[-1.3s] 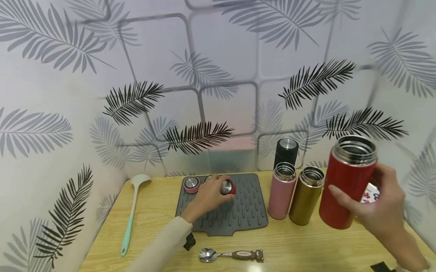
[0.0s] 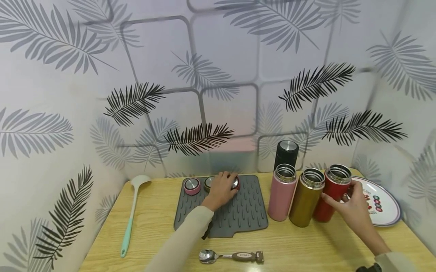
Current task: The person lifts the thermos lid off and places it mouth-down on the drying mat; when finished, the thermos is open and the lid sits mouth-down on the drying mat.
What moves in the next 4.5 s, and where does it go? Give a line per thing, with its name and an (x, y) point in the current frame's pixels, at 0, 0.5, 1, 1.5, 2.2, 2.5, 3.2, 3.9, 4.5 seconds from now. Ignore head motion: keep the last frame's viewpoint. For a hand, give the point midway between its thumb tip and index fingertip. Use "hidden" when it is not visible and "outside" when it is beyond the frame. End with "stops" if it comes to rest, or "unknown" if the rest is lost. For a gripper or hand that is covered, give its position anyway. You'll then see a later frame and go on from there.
black thermos body: (285, 161) (285, 161) (285, 161) (285, 161) (285, 161) (285, 161) (283, 160) (283, 149) (308, 132)
black thermos lid: (287, 148) (287, 148) (287, 148) (287, 148) (287, 148) (287, 148) (286, 148) (294, 128) (323, 90)
right hand: (325, 183) (323, 181) (321, 179) (327, 174) (309, 142) (292, 144) (281, 150) (284, 131) (308, 108)

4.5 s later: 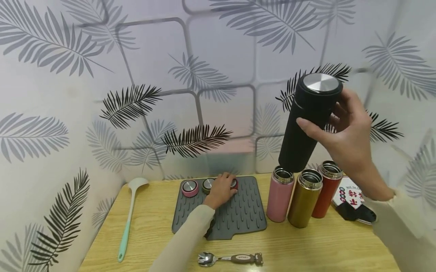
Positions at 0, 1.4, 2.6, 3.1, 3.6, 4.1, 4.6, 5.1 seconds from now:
black thermos body: (305, 132) (276, 229) (275, 236) (275, 226) (279, 220) (283, 219) stops
black thermos lid: (319, 91) (248, 208) (245, 208) (243, 216) (240, 215) (247, 213) stops
left hand: (236, 180) (248, 203) (249, 202) (247, 210) (246, 206) (246, 218) (247, 211) (251, 215)
right hand: (304, 109) (252, 207) (250, 209) (250, 210) (248, 211) (252, 209) stops

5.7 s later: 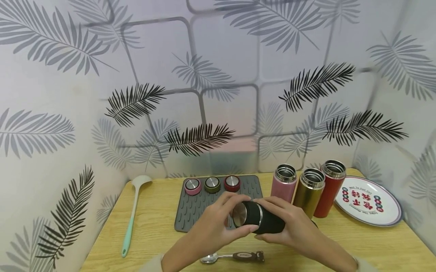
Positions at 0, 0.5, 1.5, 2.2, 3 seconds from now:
black thermos body: (284, 222) (285, 224) (293, 225) (296, 217) (293, 213)
black thermos lid: (246, 215) (250, 218) (208, 204) (186, 207) (184, 206)
left hand: (251, 207) (252, 219) (218, 195) (197, 197) (193, 197)
right hand: (254, 212) (255, 212) (275, 202) (290, 198) (288, 189)

